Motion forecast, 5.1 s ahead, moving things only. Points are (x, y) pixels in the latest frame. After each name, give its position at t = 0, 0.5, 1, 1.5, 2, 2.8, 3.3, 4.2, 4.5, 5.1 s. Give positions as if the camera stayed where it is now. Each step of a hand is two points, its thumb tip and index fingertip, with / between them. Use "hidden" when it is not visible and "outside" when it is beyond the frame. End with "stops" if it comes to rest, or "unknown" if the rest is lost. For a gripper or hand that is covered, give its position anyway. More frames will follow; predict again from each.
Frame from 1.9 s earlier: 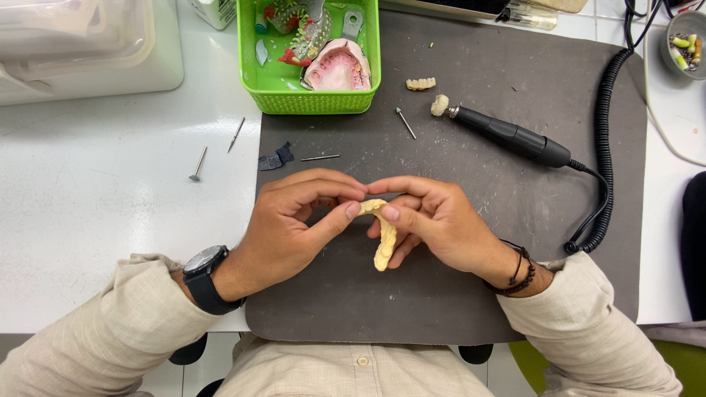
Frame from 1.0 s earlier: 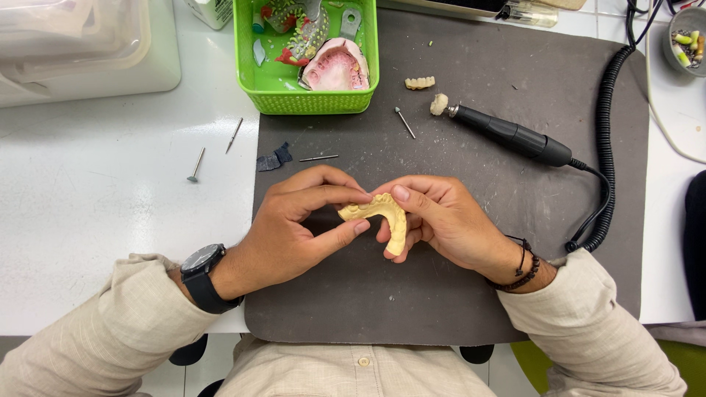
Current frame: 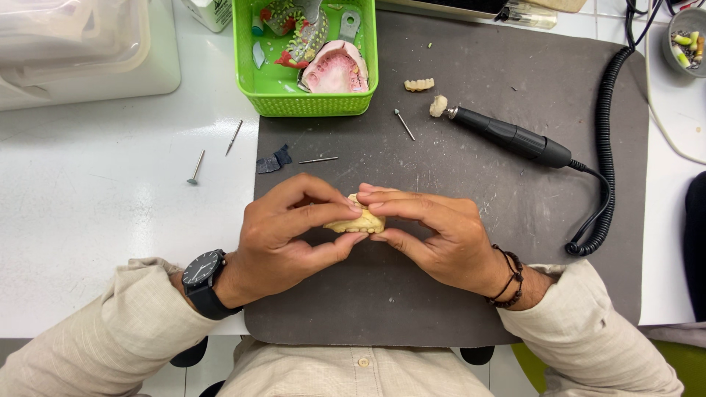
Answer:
yellow dental arch model: (364, 221) (363, 221) (366, 216) (383, 221) (383, 209) (357, 192) (369, 182) (383, 171) (382, 176) (379, 192)
left hand: (358, 236)/(356, 209) (350, 233)/(352, 207) (346, 230)/(357, 195) (358, 237)/(366, 197) (358, 233)/(364, 187) (391, 111)/(392, 101) (409, 76)/(406, 71) (328, 174)/(356, 152) (371, 200)/(375, 151) (367, 210)/(380, 182)
right hand: (378, 235)/(373, 204) (378, 235)/(370, 204) (383, 232)/(379, 197) (397, 213)/(381, 202) (393, 200)/(382, 192) (304, 206)/(269, 150) (317, 204)/(270, 163) (389, 177)/(398, 162) (398, 181)/(404, 165) (390, 197)/(392, 177)

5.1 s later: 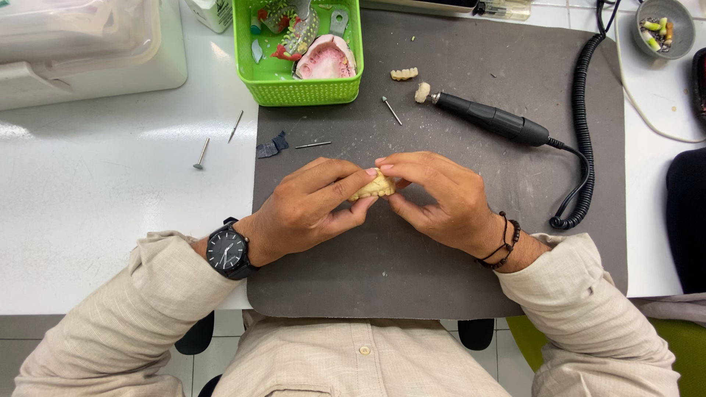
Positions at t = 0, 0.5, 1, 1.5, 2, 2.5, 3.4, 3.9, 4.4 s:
yellow dental arch model: (376, 185) (377, 188) (387, 186) (386, 195) (387, 198) (387, 200) (371, 193) (377, 199) (376, 200)
left hand: (365, 202)/(375, 172) (367, 203)/(381, 171) (367, 197)/(377, 166) (369, 211)/(374, 180) (371, 215)/(381, 175) (372, 218)/(382, 176) (367, 207)/(372, 173) (365, 210)/(370, 190) (364, 210)/(364, 194)
right hand: (387, 189)/(386, 167) (385, 196)/(383, 169) (398, 181)/(384, 170) (400, 183)/(385, 180) (401, 189)/(386, 185) (403, 189)/(386, 187) (389, 207)/(381, 178) (382, 213)/(382, 185) (382, 217)/(383, 186)

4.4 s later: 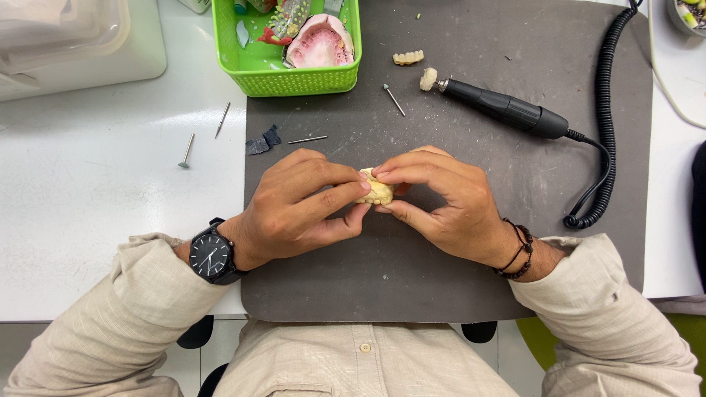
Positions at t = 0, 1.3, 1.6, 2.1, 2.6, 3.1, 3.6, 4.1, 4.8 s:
yellow dental arch model: (377, 191) (411, 197) (394, 157) (405, 169) (384, 185) (383, 186) (384, 192) (386, 182) (385, 180)
left hand: (364, 203)/(364, 188) (374, 205)/(384, 179) (362, 175)/(359, 147) (365, 183)/(368, 164) (379, 202)/(379, 173) (373, 199)/(379, 171) (372, 208)/(378, 184) (370, 199)/(380, 175) (369, 195)/(374, 173)
right hand: (383, 209)/(384, 177) (409, 172)/(380, 179) (444, 151)/(393, 144) (407, 185)/(391, 148) (393, 196)/(386, 158) (389, 195)/(385, 167) (385, 201)/(383, 171) (390, 190)/(385, 162) (389, 190)/(386, 161)

